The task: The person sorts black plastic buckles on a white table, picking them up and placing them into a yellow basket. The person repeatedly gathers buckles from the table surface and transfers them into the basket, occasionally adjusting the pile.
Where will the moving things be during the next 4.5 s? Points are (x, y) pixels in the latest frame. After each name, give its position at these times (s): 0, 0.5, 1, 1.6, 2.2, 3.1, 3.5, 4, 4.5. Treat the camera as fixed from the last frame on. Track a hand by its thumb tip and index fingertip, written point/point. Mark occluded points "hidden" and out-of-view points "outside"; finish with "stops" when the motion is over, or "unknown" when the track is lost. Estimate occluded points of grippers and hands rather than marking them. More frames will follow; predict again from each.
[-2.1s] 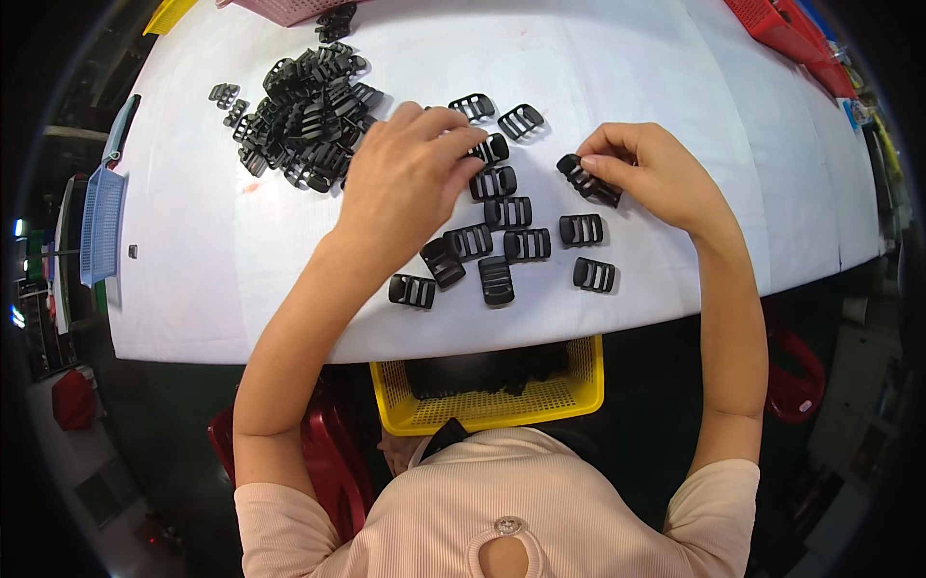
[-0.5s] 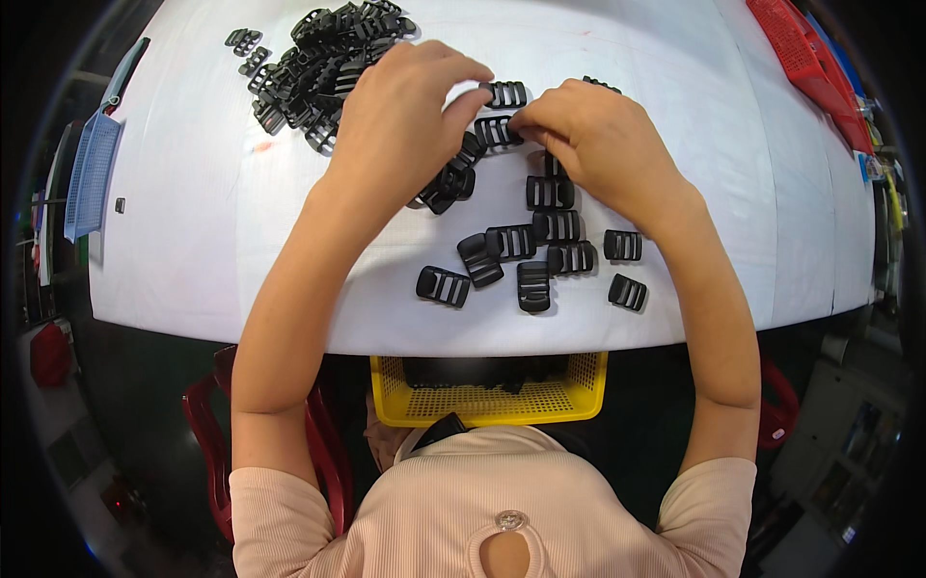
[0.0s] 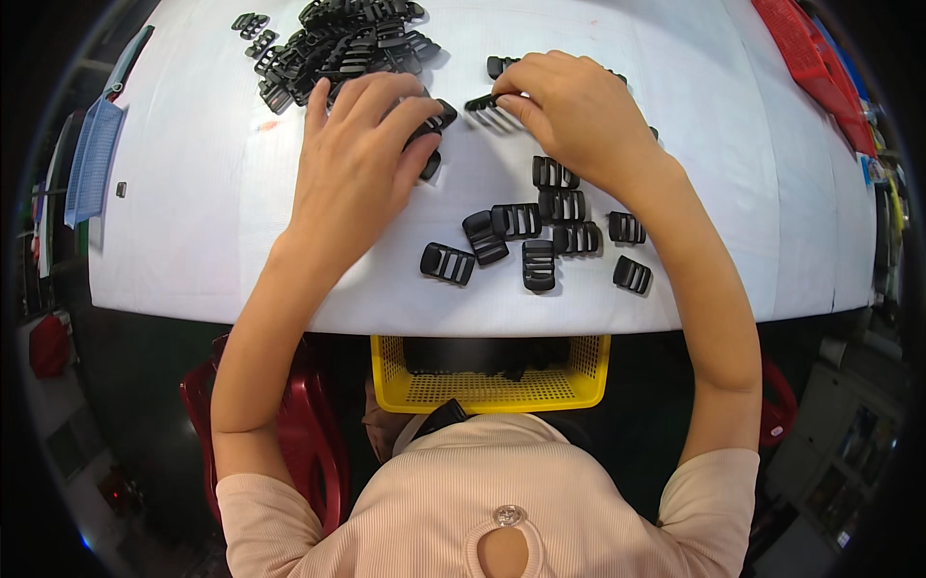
black plastic buckle: (447, 263) (447, 263) (469, 271) (463, 268) stops
black plastic buckle: (434, 120) (517, 135) stops
black plastic buckle: (488, 105) (511, 69) stops
black plastic buckle: (635, 175) (635, 175) (635, 175) (626, 214) (575, 386) (520, 405) (528, 378) stops
left hand: (431, 141)/(433, 116) (432, 268)/(443, 202) (503, 305)/(479, 185) (537, 284)/(552, 233) (552, 330)/(574, 370) (515, 373)/(531, 382) (507, 362)/(521, 370) (517, 374)/(527, 371) (513, 363)/(525, 366)
right hand: (503, 115)/(508, 96) (651, 70)/(648, 55) (636, 68)/(613, 49) (618, 238)/(638, 204) (565, 387)/(592, 375) (520, 408)/(532, 393) (540, 403)/(546, 352) (537, 383)/(543, 353) (528, 387)/(540, 343)

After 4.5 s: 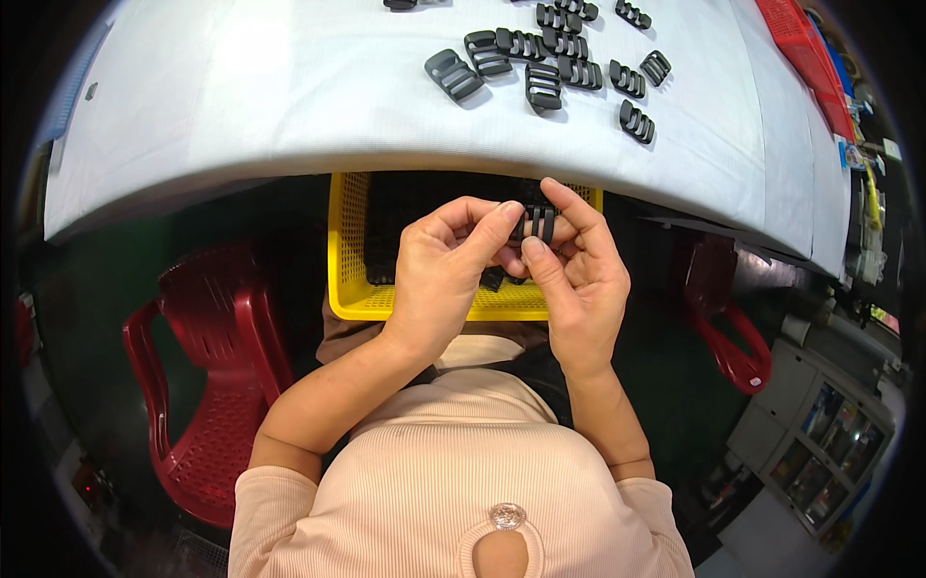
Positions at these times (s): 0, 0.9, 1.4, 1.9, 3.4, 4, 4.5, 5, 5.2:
black plastic buckle: (534, 223) (559, 208) (546, 206) (551, 197) hidden hidden hidden hidden hidden
black plastic buckle: hidden hidden hidden hidden hidden hidden hidden (538, 18) (554, 72)
left hand: (509, 208)/(521, 222) (546, 214)/(550, 212) (536, 175)/(543, 204) (542, 166)/(540, 208) (538, 170)/(527, 22) outside (485, 17)/outside (459, 103)/(481, 57) (456, 108)/(478, 62)
right hand: (526, 244)/(541, 187) (575, 205)/(587, 178) (552, 232)/(574, 173) (567, 218)/(580, 187) (536, 71)/(518, 53) (507, 132)/(517, 69) (544, 56)/outside (543, 47)/(550, 22) (563, 98)/(562, 80)

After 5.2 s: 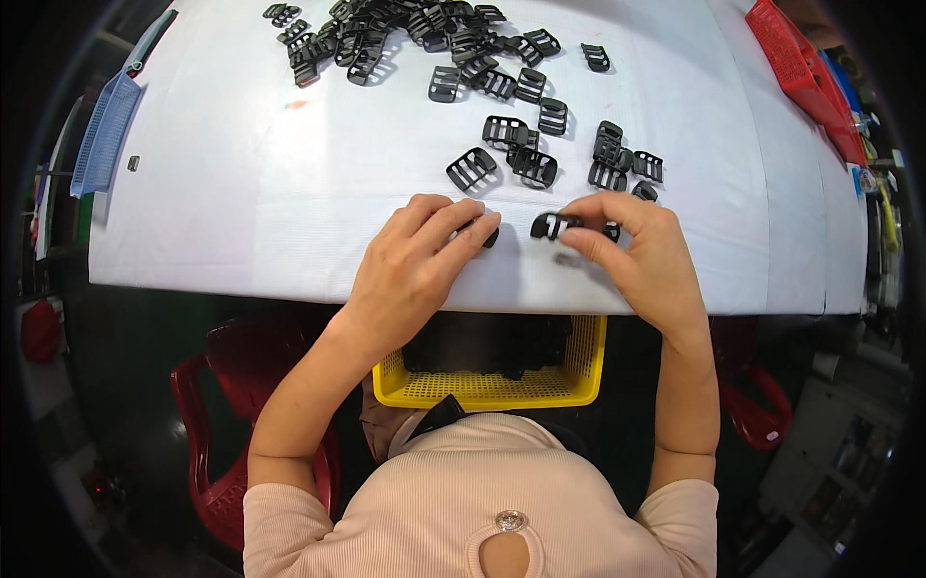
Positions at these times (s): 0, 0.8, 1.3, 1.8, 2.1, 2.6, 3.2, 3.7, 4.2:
black plastic buckle: (532, 166) (532, 166) (517, 152) (534, 164) (537, 153) hidden hidden (548, 154) (548, 154)
black plastic buckle: hidden hidden hidden hidden hidden (615, 139) (601, 122) stops
black plastic buckle: hidden hidden hidden hidden hidden hidden (640, 149) (633, 292) (628, 315)
left hand: (476, 252)/(493, 215) (463, 170)/(479, 139) (494, 144)/(509, 130) (460, 126)/(465, 115) (504, 157)/(516, 141) (596, 122)/(627, 115) (601, 148)/(611, 126) (632, 266)/(621, 289) (629, 297)/(620, 316)
right hand: (566, 242)/(567, 218) (573, 181)/(574, 168) (556, 172)/(542, 163) (559, 130)/(557, 108) (573, 119)/(574, 117) (628, 161)/(640, 133) (652, 166)/(639, 153) (635, 303)/(640, 266) (623, 330)/(636, 291)

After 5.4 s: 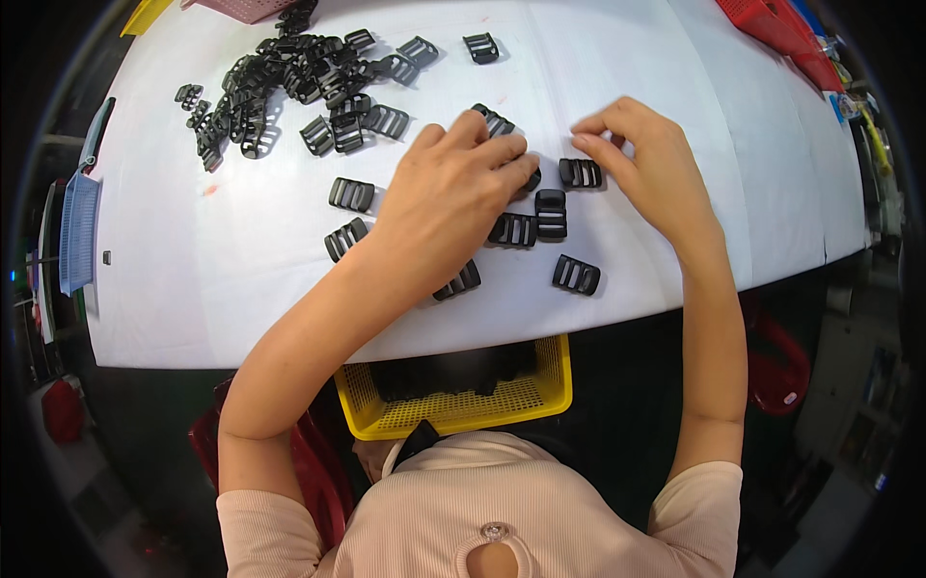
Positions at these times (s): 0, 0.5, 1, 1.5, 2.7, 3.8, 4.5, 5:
black plastic buckle: (480, 48) (512, 65) (550, 119) (550, 119) hidden hidden hidden hidden
left hand: (504, 183)/(528, 156) (508, 179)/(527, 153) (301, 261)/(289, 207) (410, 328)/(317, 183) (177, 90)/(166, 90) (238, 64)/(249, 51) (367, 280)/(398, 213) (415, 291)/(398, 255)
right hand: (581, 138)/(579, 131) (518, 69)/(518, 60) (634, 206)/(640, 164) (546, 168)/(579, 91) (472, 100)/(468, 62) (294, 22)/(296, 10) (522, 240)/(512, 205) (481, 285)/(476, 252)

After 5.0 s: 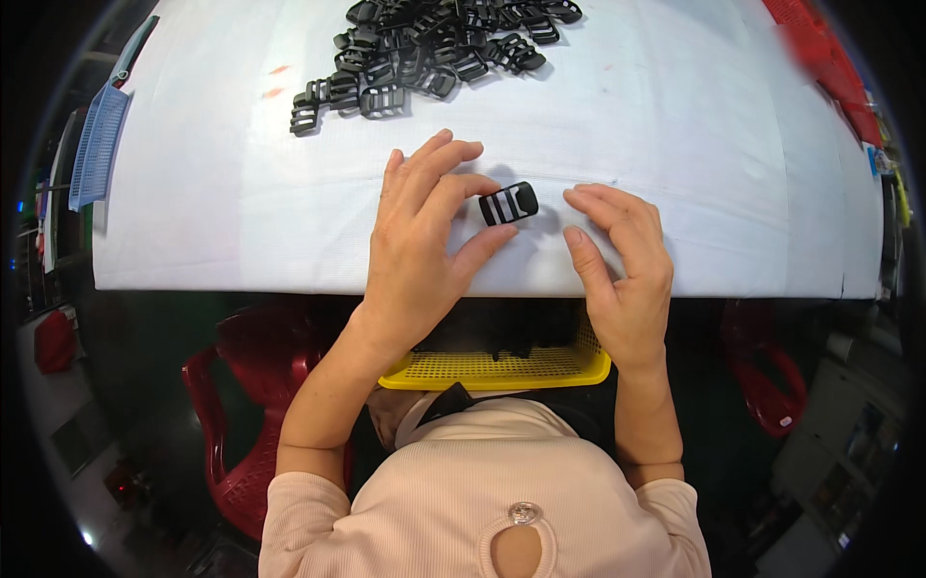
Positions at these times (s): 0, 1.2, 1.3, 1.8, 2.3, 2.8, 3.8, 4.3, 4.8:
black plastic buckle: (508, 204) (544, 223) (547, 231) (542, 226) (542, 233) (537, 208) (547, 222) (562, 265) (564, 268)
left hand: (495, 232)/(491, 188) (529, 252)/(544, 198) (533, 257)/(550, 204) (533, 251)/(543, 198) (537, 260)/(541, 201) (524, 250)/(532, 192) (548, 229)/(543, 249) (546, 230)/(511, 227) (426, 70)/(423, 47)
right hand: (573, 234)/(573, 201) (561, 210)/(550, 234) (565, 199)/(552, 227) (568, 209)/(543, 225) (556, 214)/(537, 243) (616, 175)/(603, 203) (567, 211)/(553, 219) (543, 80)/(550, 70) (599, 159)/(590, 125)

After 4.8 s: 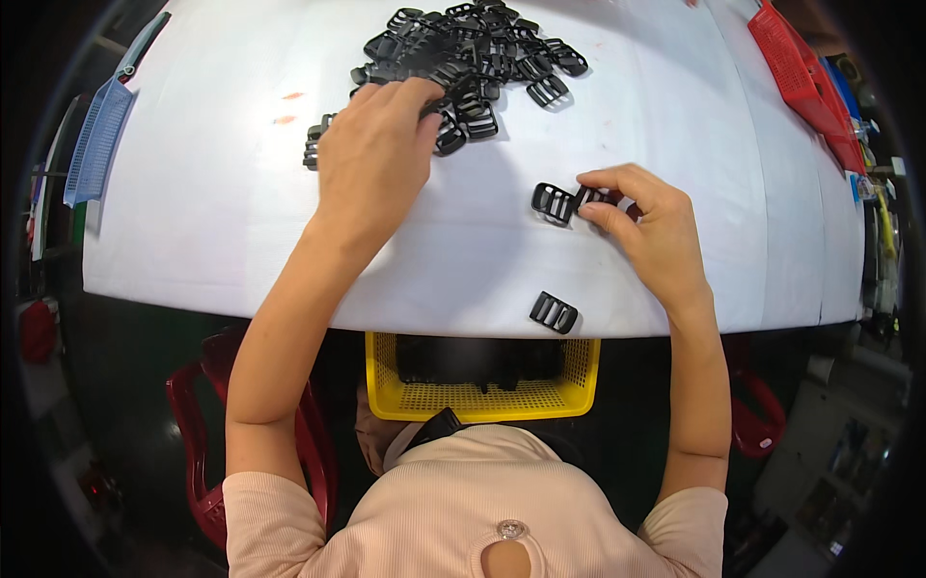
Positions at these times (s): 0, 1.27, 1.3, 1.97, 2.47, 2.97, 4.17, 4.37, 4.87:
black plastic buckle: (593, 201) (567, 221) (567, 221) (567, 221) (567, 221) (567, 221) hidden hidden hidden
black plastic buckle: hidden (490, 136) (490, 136) (580, 168) (577, 157) (573, 147) hidden hidden hidden
black plastic buckle: hidden hidden hidden (495, 135) (444, 158) (444, 158) hidden hidden hidden
black plastic buckle: hidden hidden hidden hidden (496, 128) (529, 140) hidden hidden hidden
left hand: (434, 121)/(433, 98) (389, 158)/(400, 127) (398, 163)/(408, 131) (472, 148)/(495, 119) (402, 221)/(428, 172) (409, 267)/(404, 168) (458, 172)/(462, 108) (410, 183)/(415, 116) (416, 239)/(414, 177)
right hand: (588, 213)/(582, 180) (540, 159)/(534, 146) (545, 153)/(538, 138) (592, 171)/(586, 157) (499, 139)/(502, 119) (618, 148)/(609, 120) (527, 222)/(521, 157) (544, 220)/(537, 181) (508, 256)/(497, 212)

